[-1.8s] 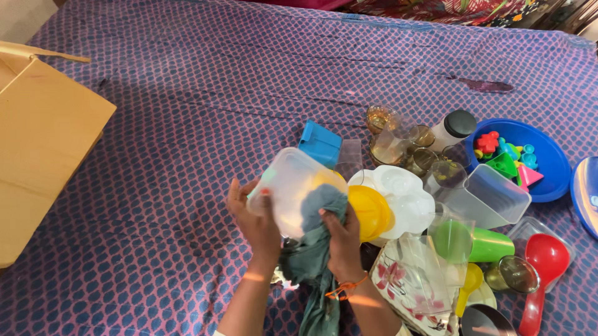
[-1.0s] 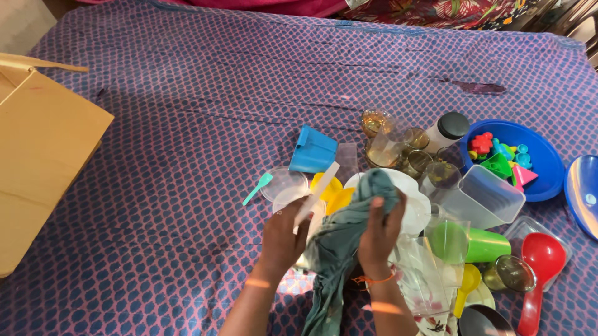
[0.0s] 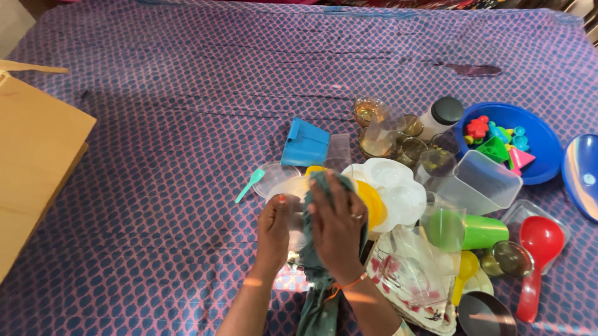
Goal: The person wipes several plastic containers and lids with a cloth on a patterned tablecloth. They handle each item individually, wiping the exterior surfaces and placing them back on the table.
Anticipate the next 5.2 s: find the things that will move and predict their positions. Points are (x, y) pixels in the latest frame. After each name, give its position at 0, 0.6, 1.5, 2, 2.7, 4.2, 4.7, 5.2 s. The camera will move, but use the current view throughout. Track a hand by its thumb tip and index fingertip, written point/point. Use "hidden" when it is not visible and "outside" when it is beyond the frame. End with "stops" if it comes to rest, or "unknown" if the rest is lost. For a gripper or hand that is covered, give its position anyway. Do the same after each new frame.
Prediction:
square translucent plastic lid: (304, 210) (295, 193) (271, 192) (288, 230) (286, 196) (322, 208) (322, 205) (325, 209)
dark teal cloth: (318, 252) (315, 256) (311, 256) (327, 260) (310, 264) (318, 259) (306, 262) (307, 265)
left hand: (283, 196)/(298, 198) (254, 200)/(277, 192) (252, 195)/(257, 188) (272, 210)/(280, 206) (252, 191)/(262, 187) (291, 216)/(305, 196) (290, 202)/(298, 191) (290, 209)/(301, 198)
right hand: (312, 206)/(314, 181) (317, 207)/(319, 189) (310, 211)/(314, 192) (324, 216)/(320, 202) (312, 215)/(310, 207) (338, 211)/(354, 189) (312, 220)/(312, 196) (309, 224)/(305, 197)

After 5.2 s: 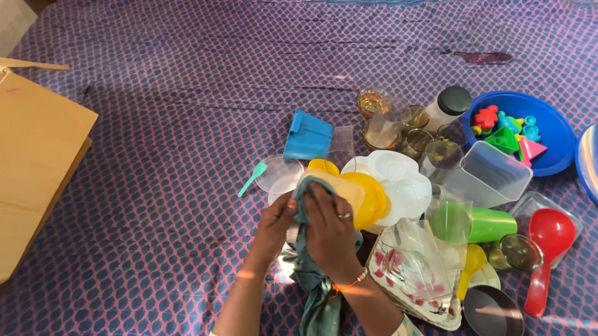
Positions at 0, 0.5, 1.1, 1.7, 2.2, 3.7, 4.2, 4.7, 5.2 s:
square translucent plastic lid: (327, 203) (301, 194) (328, 200) (314, 196) (329, 202) (208, 179) (177, 195) stops
dark teal cloth: (308, 259) (308, 259) (314, 285) (339, 252) (312, 272) (307, 263) (302, 266) (305, 269) (312, 268)
small mint green spoon: (253, 178) (253, 178) (253, 178) (253, 178) (253, 178) (253, 178) (253, 178) (256, 179) (325, 190)
left hand: (292, 203)/(303, 192) (261, 192)/(280, 179) (283, 197)/(301, 185) (271, 198)/(289, 186) (287, 197)/(301, 188) (179, 197)/(184, 185) (194, 199)/(149, 205) (245, 192)/(245, 184) (306, 217)/(311, 199)
right hand: (311, 219)/(307, 191) (320, 219)/(323, 195) (302, 233)/(301, 211) (291, 240)/(283, 219) (311, 227)/(302, 203) (322, 217)/(316, 195) (307, 227)/(296, 207) (307, 229)/(297, 206) (316, 221)/(312, 190)

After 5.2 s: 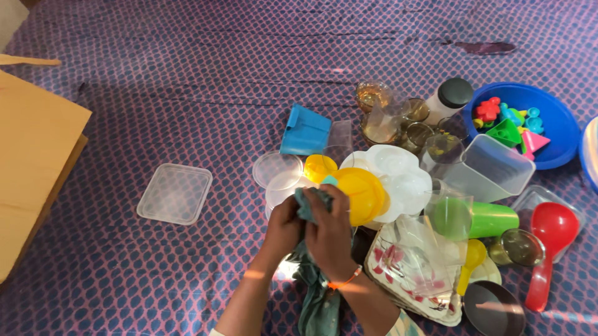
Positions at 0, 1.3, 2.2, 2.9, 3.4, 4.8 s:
dark teal cloth: (310, 266) (323, 257) (319, 256) (316, 255) (312, 265) (313, 254)
small mint green spoon: (323, 187) (322, 205) hidden hidden (256, 191) (172, 198)
left hand: (305, 214)/(310, 196) (312, 213)/(315, 198) (303, 226)/(307, 214) (304, 215)/(302, 209) (238, 184)/(246, 184) (267, 189)/(256, 195)
right hand: (314, 219)/(309, 188) (328, 192)/(330, 187) (308, 205)/(314, 197) (308, 204)/(310, 202) (286, 226)/(293, 218) (314, 197)/(326, 194)

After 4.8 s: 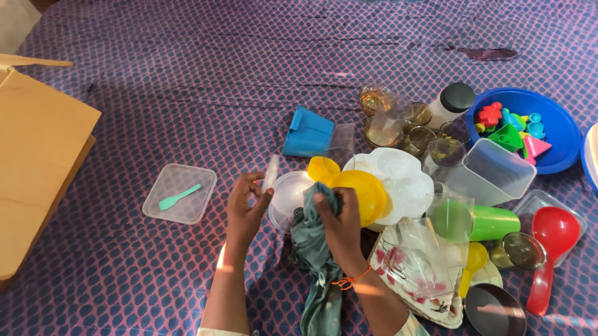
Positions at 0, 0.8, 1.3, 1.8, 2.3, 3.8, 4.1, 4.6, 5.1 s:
dark teal cloth: (316, 254) (316, 249) (316, 258) (313, 249) (330, 243) (308, 259) (313, 258) (309, 260) (305, 255)
round translucent plastic lid: (271, 175) (313, 193) (332, 197) (294, 188) (285, 191) (287, 188) (315, 201) (292, 191) (269, 190)
left hand: (271, 190)/(260, 195) (285, 199)/(288, 201) (307, 203)/(315, 192) (268, 188)/(281, 179) (264, 191)/(283, 175) (260, 185)/(280, 169) (288, 198)/(308, 185) (254, 190)/(283, 171) (236, 185)/(250, 175)
right hand: (318, 198)/(329, 195) (329, 196)/(336, 182) (325, 201)/(325, 182) (313, 203)/(333, 182) (283, 244)/(274, 222) (285, 235)/(286, 220) (316, 206)/(324, 190) (317, 221)/(316, 211) (319, 217)/(321, 200)

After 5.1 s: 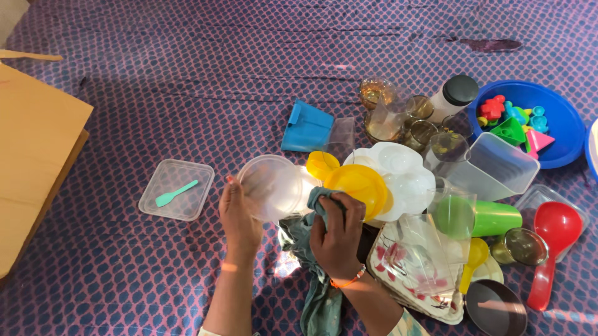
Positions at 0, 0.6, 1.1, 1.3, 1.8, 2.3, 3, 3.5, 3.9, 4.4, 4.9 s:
dark teal cloth: (306, 254) (316, 252) (319, 252) (311, 252) (311, 254) (310, 257) (309, 255) (314, 265) (319, 251) stops
round translucent plastic lid: (269, 188) (326, 195) (323, 194) (270, 173) (176, 201) stops
round clear rimmed plastic lid: (292, 189) (292, 189) (292, 189) (292, 189) (292, 189) (292, 189) (294, 188) (326, 193) stops
left hand: (236, 182)/(250, 172) (309, 201)/(315, 190) (308, 208)/(313, 190) (257, 184)/(257, 174) (185, 189)/(133, 214) (278, 196)/(270, 190) (266, 188)/(268, 180) (289, 195)/(310, 185) (290, 195)/(310, 180) (307, 202)/(320, 186) (299, 198)/(312, 184)
right hand: (321, 215)/(323, 198) (332, 199)/(335, 183) (334, 197)/(336, 179) (325, 200)/(326, 183) (325, 200)/(326, 183) (321, 204)/(321, 187) (320, 204)/(322, 186) (305, 219)/(300, 197) (340, 193)/(346, 177) (338, 195)/(342, 177) (333, 199)/(334, 180)

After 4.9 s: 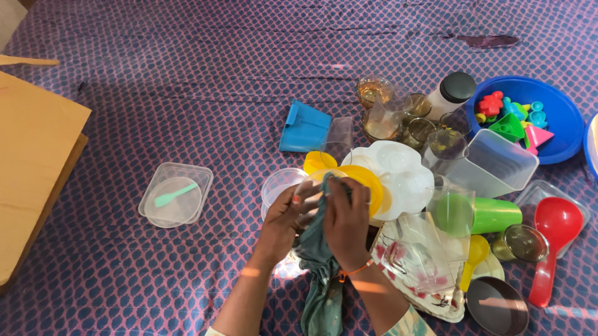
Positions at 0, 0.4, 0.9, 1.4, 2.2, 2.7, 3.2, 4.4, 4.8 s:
dark teal cloth: (316, 252) (313, 274) (309, 260) (317, 250) (320, 248) (321, 250) (310, 255) (308, 255) (316, 246)
round clear rimmed plastic lid: (322, 194) (309, 185) (302, 182) (296, 184) (314, 172) (327, 193) (320, 188) (304, 175) (294, 172)
left hand: (296, 197)/(309, 184) (272, 189)/(291, 172) (267, 188)/(284, 170) (261, 186)/(279, 168) (301, 218)/(320, 180) (317, 224)/(318, 190) (297, 198)/(306, 182) (266, 187)/(287, 169) (257, 185)/(279, 168)
right hand: (331, 198)/(330, 179) (297, 221)/(289, 202) (309, 212)/(305, 192) (337, 188)/(341, 179) (330, 189)/(323, 179) (339, 188)/(347, 173) (317, 201)/(315, 183) (311, 208)/(308, 188) (336, 183)/(338, 174)

